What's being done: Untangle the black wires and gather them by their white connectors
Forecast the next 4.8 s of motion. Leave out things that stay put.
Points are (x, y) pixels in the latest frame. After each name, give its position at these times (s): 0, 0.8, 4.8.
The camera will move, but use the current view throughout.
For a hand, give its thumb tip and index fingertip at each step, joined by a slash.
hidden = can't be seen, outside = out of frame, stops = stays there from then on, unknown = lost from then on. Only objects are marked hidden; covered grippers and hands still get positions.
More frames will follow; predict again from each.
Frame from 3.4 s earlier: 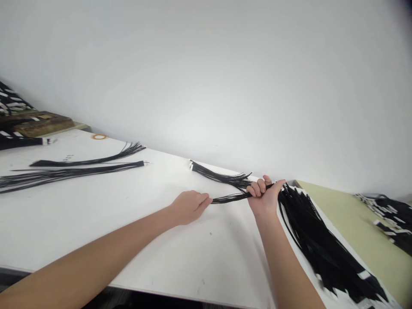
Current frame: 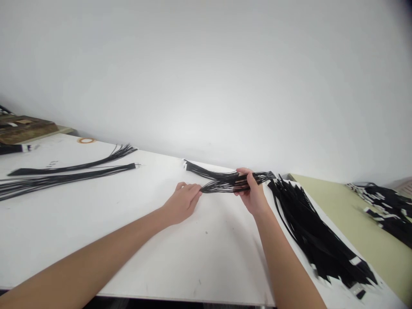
left hand: (199, 192)/(201, 198) (208, 204)/(209, 198) unknown
right hand: (248, 173)/(238, 171) (249, 167)/(244, 160) (246, 178)/(244, 180)

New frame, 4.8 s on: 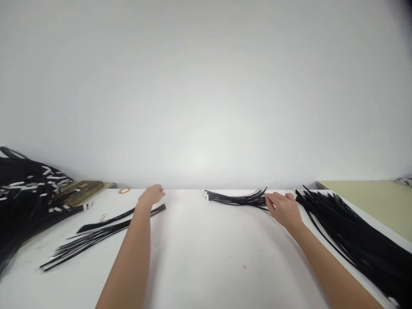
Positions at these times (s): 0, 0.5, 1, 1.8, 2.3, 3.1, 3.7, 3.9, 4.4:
black wire bundle with white connectors: (103, 233) (103, 234) (131, 228) (231, 207) (239, 213) (220, 168) (220, 163) (223, 164) (225, 174)
right hand: (269, 197)/(267, 199) (267, 198)/(265, 199) (266, 198)/(263, 200) (267, 198)/(264, 201) (263, 202)/(259, 205) (252, 211)/(251, 206) (249, 212)/(250, 207) (249, 209)/(252, 205) (264, 197)/(262, 194)

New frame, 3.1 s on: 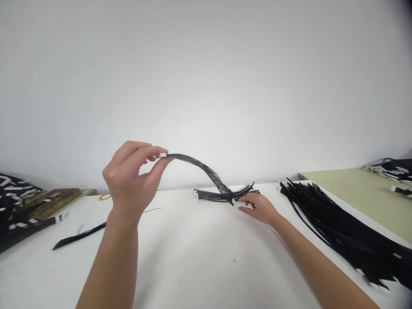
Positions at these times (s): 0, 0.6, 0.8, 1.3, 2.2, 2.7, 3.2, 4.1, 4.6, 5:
black wire bundle with white connectors: (203, 167) (203, 162) (205, 162) (208, 172) (219, 196) (214, 194) (212, 194) (210, 199) (200, 204) (201, 203)
left hand: (168, 158)/(169, 154) (164, 156)/(162, 154) (169, 158)/(166, 156) (175, 159)/(171, 158) (190, 171)/(190, 175) (188, 164)/(184, 173) (186, 159)/(184, 168) (182, 153)/(186, 160) (188, 158)/(189, 166) (196, 183)/(195, 167)
right hand: (241, 207)/(239, 202) (237, 208)/(239, 203) (237, 205)/(240, 201) (251, 192)/(249, 190) (268, 182)/(272, 182) (264, 185)/(266, 184) (262, 186)/(264, 187) (260, 186)/(262, 189) (263, 184)/(266, 190) (269, 180)/(272, 188)

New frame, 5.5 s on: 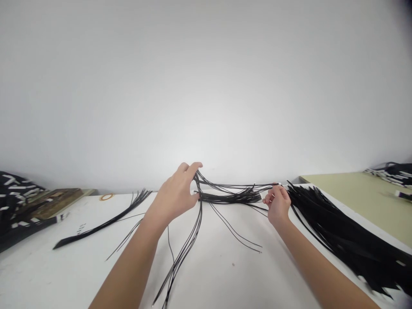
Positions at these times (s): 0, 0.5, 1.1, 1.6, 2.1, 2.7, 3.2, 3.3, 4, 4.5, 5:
black wire bundle with white connectors: (202, 202) (221, 196) (227, 197) (225, 200) (223, 188) (197, 199) (231, 211) (234, 212) (235, 194) (232, 192) (238, 211)
left hand: (196, 191)/(202, 170) (209, 187)/(197, 174) (209, 187)/(194, 177) (207, 191)/(196, 179) (201, 178)/(191, 171) (192, 168)/(163, 172) (223, 199)/(197, 180) (222, 201)/(208, 185) (204, 179)/(212, 166) (202, 173)/(207, 158) (221, 183)/(222, 172)
right hand: (273, 184)/(275, 190) (271, 185)/(274, 192) (271, 184)/(274, 192) (272, 183)/(276, 191) (272, 186)/(276, 193) (240, 233)/(245, 232) (252, 190)/(250, 189) (260, 186)/(259, 186) (270, 185)/(273, 184) (272, 188)/(272, 182) (273, 184)/(271, 180)

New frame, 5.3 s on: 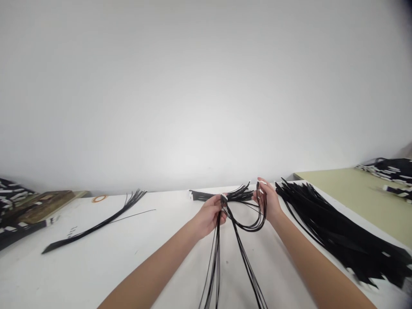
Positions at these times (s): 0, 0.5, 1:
black wire bundle with white connectors: (233, 227) (233, 242) (238, 249)
left hand: (227, 207)/(227, 195) (227, 211)/(224, 203) (227, 214)/(226, 204)
right hand: (259, 182)/(259, 179) (242, 190)/(239, 187) (232, 200)/(230, 198)

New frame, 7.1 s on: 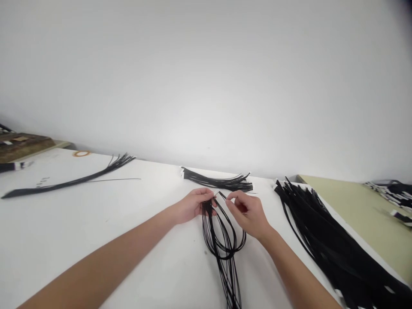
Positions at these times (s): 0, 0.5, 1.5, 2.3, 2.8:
right hand: (231, 202)/(230, 203) (226, 204)/(224, 199) (239, 193)/(242, 188) (245, 191)/(246, 190) (233, 206)/(236, 208)

